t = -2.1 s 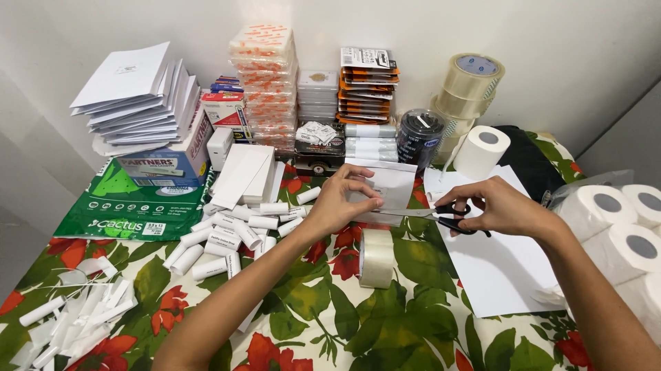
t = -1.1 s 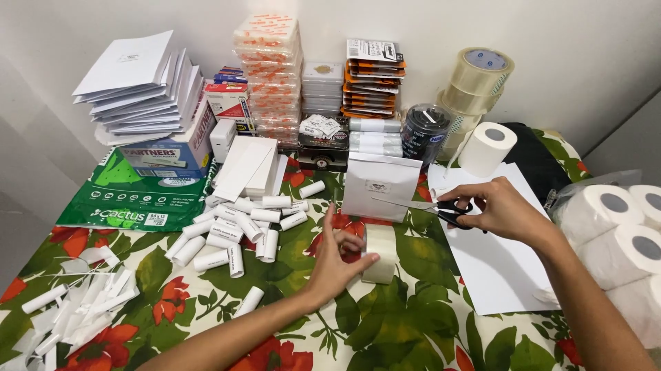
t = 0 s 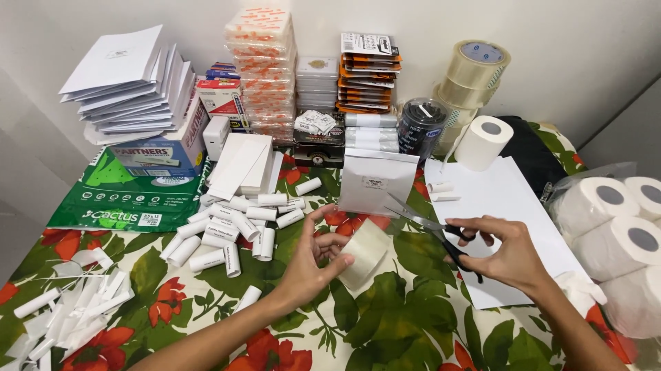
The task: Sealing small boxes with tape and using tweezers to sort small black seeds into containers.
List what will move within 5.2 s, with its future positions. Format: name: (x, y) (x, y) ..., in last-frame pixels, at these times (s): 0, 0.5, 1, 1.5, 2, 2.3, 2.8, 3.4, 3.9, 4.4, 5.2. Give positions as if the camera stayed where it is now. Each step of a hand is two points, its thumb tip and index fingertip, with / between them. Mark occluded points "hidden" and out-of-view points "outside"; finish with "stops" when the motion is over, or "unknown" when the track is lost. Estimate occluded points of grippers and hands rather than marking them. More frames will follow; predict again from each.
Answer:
black-handled scissors: (432, 227) (443, 252) (494, 221) (470, 238) (465, 240) (462, 238) stops
clear packing tape roll: (362, 255) (368, 255) (356, 266) (349, 247) (346, 247) (342, 247) stops
small white paper bag: (377, 183) (377, 183) (377, 183) (377, 183) (377, 183) (377, 183) (377, 183) (377, 183) (363, 186) stops
left hand: (354, 259)/(335, 209) (358, 267)/(346, 217) (344, 277)/(336, 223) (339, 278)/(346, 230) (342, 278)/(364, 250) (338, 275)/(359, 248) (360, 248)/(364, 222) (352, 162)/(344, 141) (347, 158)/(350, 155) (345, 157)/(350, 155) (352, 157)/(352, 156)
right hand: (453, 258)/(449, 220) (470, 282)/(442, 261) (490, 251)/(500, 219) (477, 266)/(487, 249) (478, 267)/(476, 266) (474, 264)/(471, 265) (384, 235)/(388, 219) (391, 186)/(392, 188) (377, 173)/(378, 170) (370, 168)/(371, 166) (364, 165)/(372, 162)

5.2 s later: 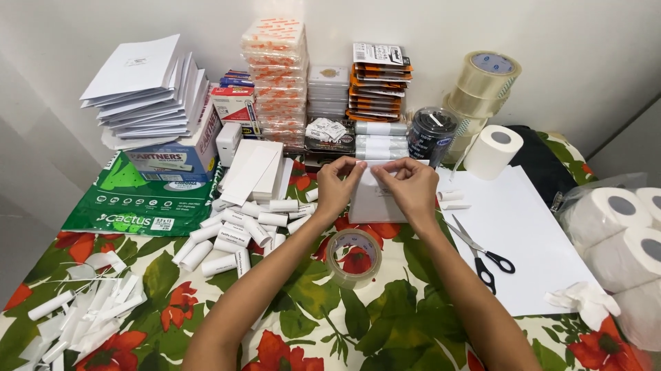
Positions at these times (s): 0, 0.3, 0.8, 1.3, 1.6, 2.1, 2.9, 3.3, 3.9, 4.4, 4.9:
small white paper bag: (376, 195) (376, 195) (378, 194) (382, 193) (384, 193) (386, 194) (404, 204) (404, 207) (408, 201) stops
printed white paper slip: (452, 200) (452, 200) (452, 200) (452, 200) (452, 200) (452, 200) (452, 200) (455, 205) (481, 196) (415, 236) (419, 244)
left hand: (366, 164)/(366, 163) (365, 165)/(366, 165) (365, 168)/(366, 168) (374, 170)/(372, 166) (372, 170)/(372, 165) (377, 179)/(375, 174) (377, 199)/(375, 175) (367, 217)/(362, 192) (336, 223)/(347, 205) (412, 255)/(411, 237) (406, 267)/(390, 268)
right hand: (378, 172)/(385, 169) (375, 170)/(386, 170) (378, 172)/(383, 163) (381, 170)/(383, 166) (383, 170)/(385, 170) (387, 174)/(388, 173) (468, 179)/(456, 183) (459, 213)/(454, 208) (499, 199)/(497, 189) (442, 237)/(440, 233) (450, 234)/(452, 227)

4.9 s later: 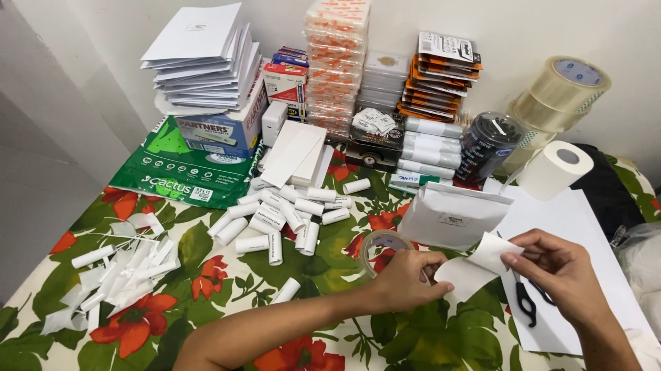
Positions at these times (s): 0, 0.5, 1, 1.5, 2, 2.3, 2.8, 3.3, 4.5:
printed white paper slip: (477, 267) (480, 245) (493, 263) (515, 267) (494, 257) (477, 247) (497, 240) (495, 235) (497, 224)
left hand: (452, 286)/(435, 284) (453, 264)/(448, 263) (459, 230)/(475, 226) (502, 254)/(502, 218) (488, 250)/(487, 228) (479, 232)/(486, 217) (500, 255)/(506, 201) (494, 247)/(499, 187) (471, 257)/(470, 254)
right hand: (506, 258)/(508, 251) (510, 240)/(506, 218) (527, 299)/(515, 301) (518, 277)/(526, 267) (506, 273)/(503, 255) (481, 277)/(478, 258) (498, 238)/(499, 217) (511, 222)/(515, 208) (506, 206)/(506, 196)

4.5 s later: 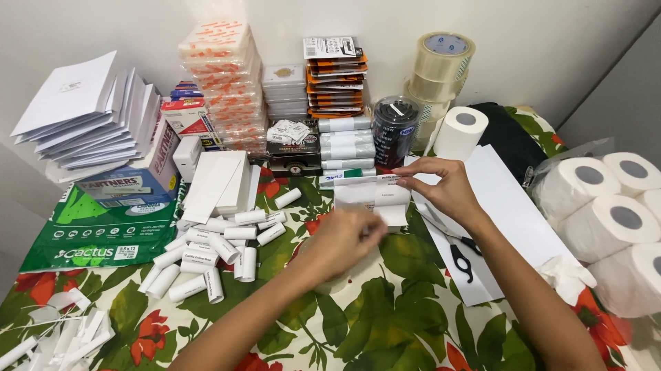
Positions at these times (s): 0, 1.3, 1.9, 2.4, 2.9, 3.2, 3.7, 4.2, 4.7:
small white paper bag: (367, 198) (355, 211) (259, 177) (276, 191) (360, 208) (372, 212) (368, 214) stops
printed white paper slip: (391, 201) (381, 196) (281, 152) (301, 169) (383, 190) (400, 197) (395, 201) stops
green and white stapler: (345, 177) hidden (334, 179) (369, 174) (449, 156) (455, 143) (415, 146) (410, 147) (408, 147)
left hand: (379, 238)/(381, 235) (369, 175)/(370, 176) (260, 131)/(259, 130) (279, 147)/(280, 146) (365, 172)/(367, 171) (388, 178)/(389, 178) (384, 173)/(384, 175) (386, 175)/(382, 155) (386, 169)/(377, 158)
right hand: (398, 182)/(394, 173) (392, 181)/(390, 157) (335, 188)/(331, 176) (355, 174)/(359, 164) (463, 133)/(435, 133) (467, 115)/(448, 128) (401, 120)/(403, 144) (389, 124)/(400, 150) (390, 125)/(396, 152)

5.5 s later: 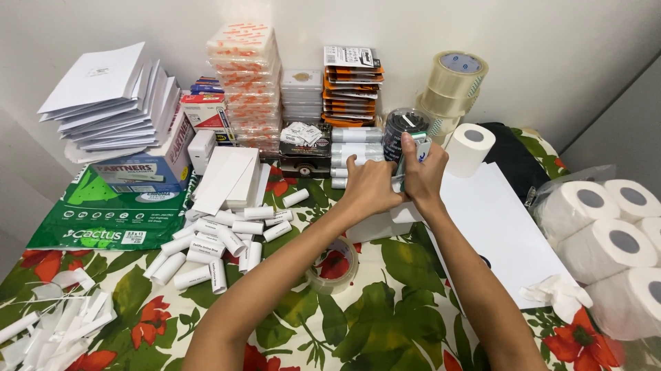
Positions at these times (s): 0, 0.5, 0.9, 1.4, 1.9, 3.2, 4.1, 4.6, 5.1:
small white paper bag: (376, 218) (379, 218) (379, 218) (378, 214) (382, 212) (263, 188) (401, 190) (484, 177) (484, 165)
printed white paper slip: (404, 209) (404, 209) (405, 207) (405, 201) (406, 198) (279, 167) (429, 175) (521, 161) (515, 148)
green and white stapler: (415, 155) (414, 153) (414, 152) (419, 151) (451, 151) (321, 204) (334, 212) stops
left hand: (401, 196)/(392, 184) (399, 192)/(392, 183) (401, 193)/(395, 180) (395, 182)/(391, 178) (392, 180)/(393, 180) (255, 148)/(257, 148) (414, 148)/(416, 146) (511, 141)/(511, 142) (506, 130)/(507, 129)
right hand: (405, 132)/(408, 159) (403, 132)/(408, 159) (402, 132)/(408, 158) (408, 128)/(414, 158) (463, 103)/(464, 121) (325, 215)/(321, 201) (456, 221)/(452, 191) (491, 199)/(509, 184) (485, 186)/(505, 172)

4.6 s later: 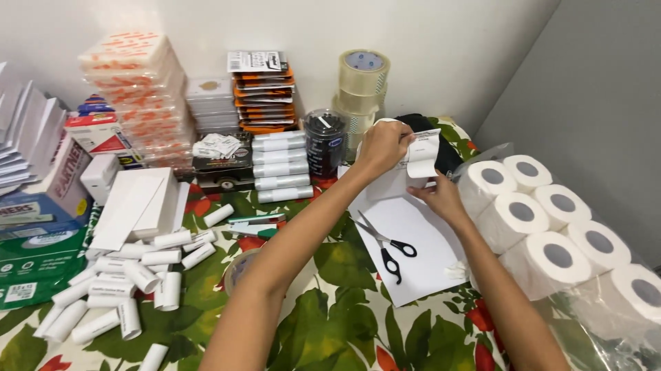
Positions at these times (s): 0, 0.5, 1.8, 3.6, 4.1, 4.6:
small white paper bag: (395, 172) (397, 159) (396, 156) (389, 159) stops
left hand: (410, 136)/(411, 137) (408, 125)/(410, 123) (405, 127)/(395, 110) unknown
right hand: (406, 192)/(420, 175) (403, 179)/(420, 163) (431, 169)/(446, 146) unknown

